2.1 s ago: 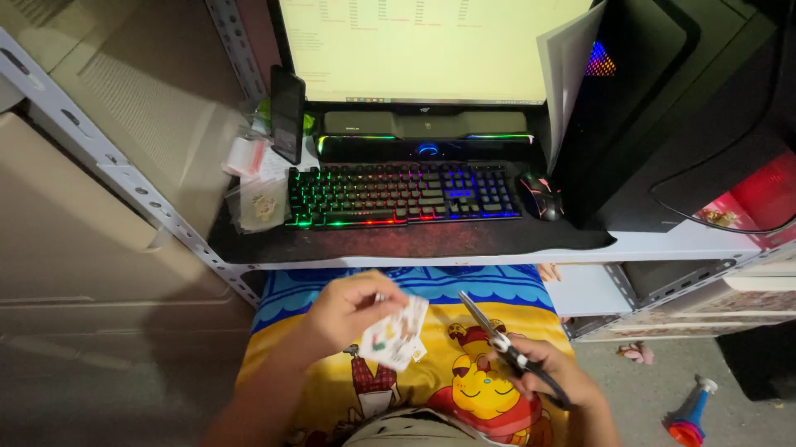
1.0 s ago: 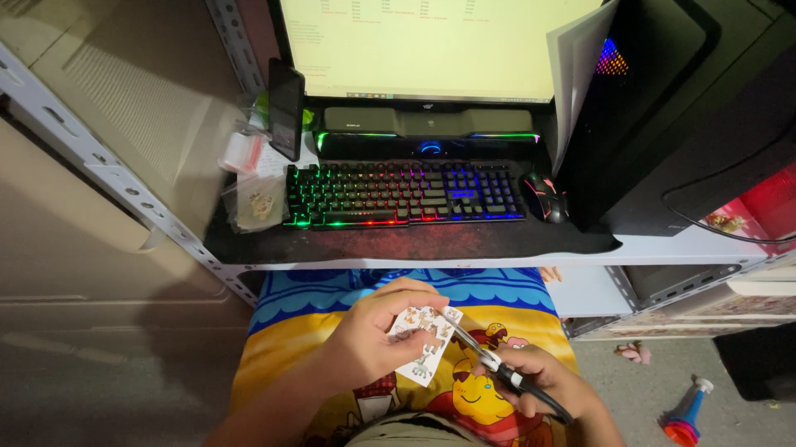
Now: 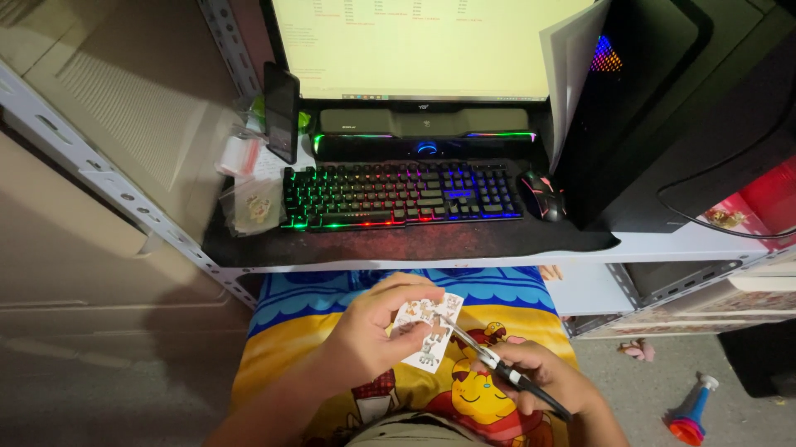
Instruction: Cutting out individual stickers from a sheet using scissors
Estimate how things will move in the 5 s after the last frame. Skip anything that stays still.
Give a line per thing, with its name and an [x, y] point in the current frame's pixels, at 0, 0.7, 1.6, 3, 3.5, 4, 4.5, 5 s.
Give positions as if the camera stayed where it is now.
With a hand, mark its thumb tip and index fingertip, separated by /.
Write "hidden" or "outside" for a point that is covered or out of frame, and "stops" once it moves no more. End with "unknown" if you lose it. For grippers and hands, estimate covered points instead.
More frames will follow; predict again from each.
black-handled scissors: [496, 365] [497, 363] [489, 364] [464, 353] [458, 353] [452, 358] [447, 364] [447, 365]
left hand: [432, 327]/[443, 298] [432, 335]/[459, 306] [440, 338]/[463, 306] [433, 322]/[437, 274] [428, 319]/[418, 273] [426, 323]/[407, 279] [430, 331]/[403, 287] [427, 332]/[403, 287]
right hand: [529, 405]/[474, 372] [517, 404]/[475, 366] [521, 405]/[464, 370] [493, 390]/[442, 363] [481, 387]/[435, 366] [468, 391]/[421, 363] [459, 391]/[431, 388] [457, 391]/[423, 364]

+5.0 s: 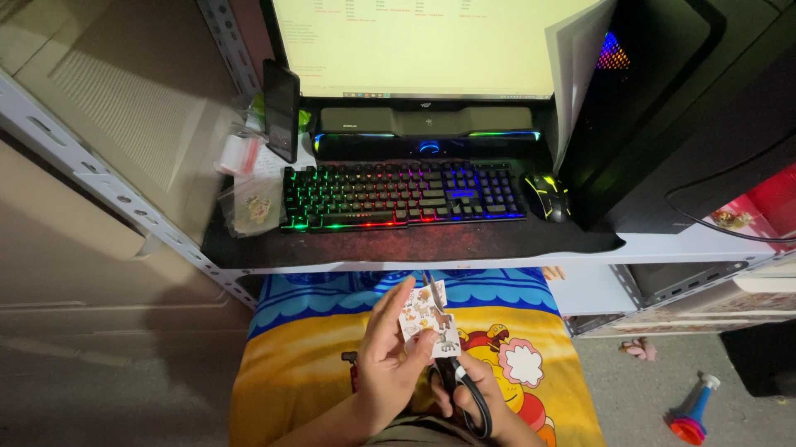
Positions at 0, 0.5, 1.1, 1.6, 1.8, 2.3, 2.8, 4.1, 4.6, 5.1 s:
black-handled scissors: [449, 366] [472, 389] [481, 392] [510, 369] [492, 368] [465, 358] [468, 348] [470, 351] stops
white sticker sheet: [429, 319] [429, 358] [411, 368] [425, 334] [433, 318] [438, 293] [430, 297] [435, 304] stops
left hand: [429, 333]/[404, 288] [419, 336]/[439, 333] [405, 347]/[422, 336] [405, 316]/[416, 318] [410, 310]/[423, 306] [424, 317]/[422, 289] [414, 317]/[419, 289] [410, 307]/[424, 279] [409, 310]/[430, 282] [409, 312]/[430, 283]
right hand: [460, 393]/[425, 365] [469, 412]/[456, 397] [488, 419]/[474, 401] [528, 406]/[488, 363] [515, 406]/[467, 372] [485, 409]/[435, 358] [490, 396]/[440, 351] [493, 390]/[448, 359] [495, 393]/[447, 360] [488, 395]/[448, 365]

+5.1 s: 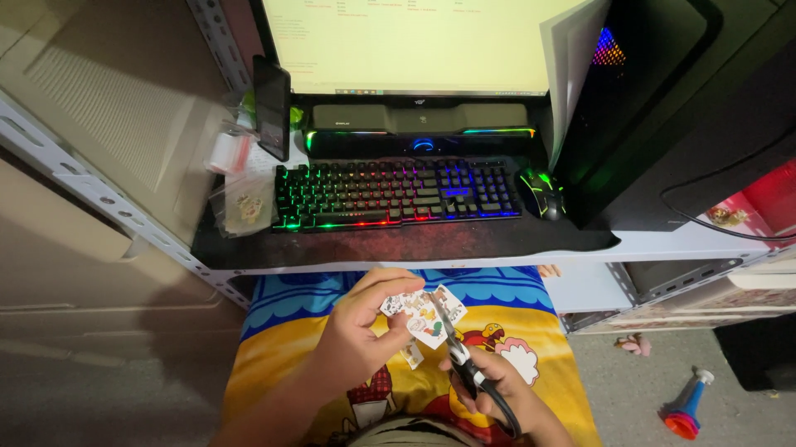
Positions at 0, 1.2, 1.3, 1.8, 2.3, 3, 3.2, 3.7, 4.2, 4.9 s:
left hand: [401, 315]/[422, 286] [417, 316]/[419, 285] [418, 317]/[418, 284] [428, 324]/[421, 301] [428, 325]/[422, 303] [426, 328]/[427, 296] [425, 332]/[427, 293] [422, 324]/[413, 286] [430, 326]/[410, 345] [424, 323]/[412, 339]

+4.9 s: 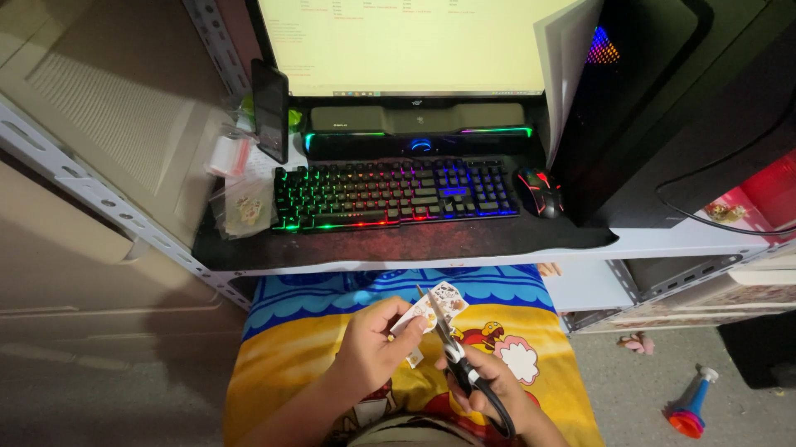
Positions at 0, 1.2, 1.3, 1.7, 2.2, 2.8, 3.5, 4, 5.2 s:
black-handled scissors: [459, 360] [457, 362] [457, 362] [455, 362] [451, 364] [446, 379] [477, 372] [465, 355] [422, 349]
white sticker sheet: [430, 310] [431, 316] [431, 316] [430, 315] [427, 317] [415, 337] [396, 322] [385, 308] [410, 307]
left hand: [422, 321]/[410, 338] [421, 319]/[417, 333] [421, 319]/[414, 334] [421, 320]/[417, 334] [419, 325]/[411, 331] [403, 352]/[423, 338] [386, 324]/[396, 320] [383, 302]/[378, 276] [391, 311]/[378, 319]
right hand: [479, 401]/[438, 368] [477, 402]/[439, 373] [478, 400]/[438, 372] [474, 401]/[435, 374] [469, 404]/[433, 377] [460, 411]/[456, 407] [488, 399]/[469, 390] [485, 385]/[448, 368] [439, 392]/[396, 356]

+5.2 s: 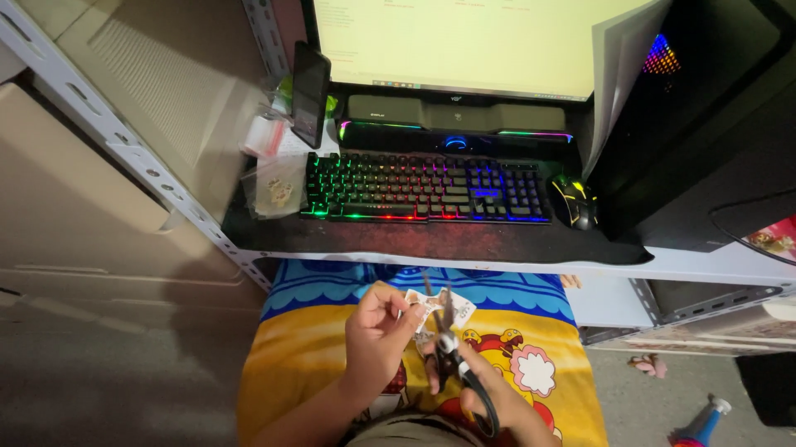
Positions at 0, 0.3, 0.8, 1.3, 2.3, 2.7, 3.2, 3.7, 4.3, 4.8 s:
black-handled scissors: [449, 350] [447, 349] [447, 348] [447, 347] [446, 350] [447, 348] [446, 352] [444, 352] [450, 388] [448, 380]
white sticker sheet: [439, 307] [440, 311] [439, 311] [437, 311] [431, 315] [434, 315] [438, 316] [439, 315] [444, 355] [447, 328]
left hand: [419, 308]/[405, 315] [423, 310]/[411, 312] [423, 312]/[410, 313] [423, 312]/[410, 313] [422, 309]/[412, 309] [427, 312]/[415, 312] [426, 314]/[414, 314] [429, 316]/[416, 315] [440, 352]/[439, 360] [439, 329]/[443, 332]
right hand: [466, 396]/[420, 354] [468, 394]/[420, 352] [467, 393]/[420, 355] [465, 392]/[424, 357] [468, 394]/[427, 360] [468, 397]/[422, 355] [467, 392]/[423, 365] [460, 390]/[420, 364] [454, 419]/[434, 388] [446, 412]/[449, 398]

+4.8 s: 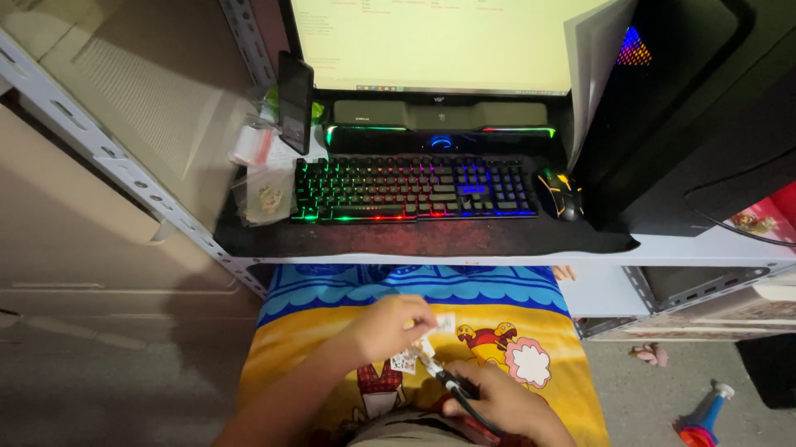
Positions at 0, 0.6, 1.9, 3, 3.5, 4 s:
black-handled scissors: [442, 375] [464, 356] [455, 346] [454, 349] stops
white sticker sheet: [438, 324] [443, 297] [447, 301] [445, 311] [446, 313] [443, 306]
left hand: [430, 326]/[435, 328] [432, 312]/[435, 296] [430, 315]/[432, 301] stops
right hand: [440, 407]/[444, 393] [483, 402]/[438, 354] [469, 387]/[432, 353] [477, 393]/[434, 360] [477, 394]/[434, 359] [461, 387]/[426, 358]

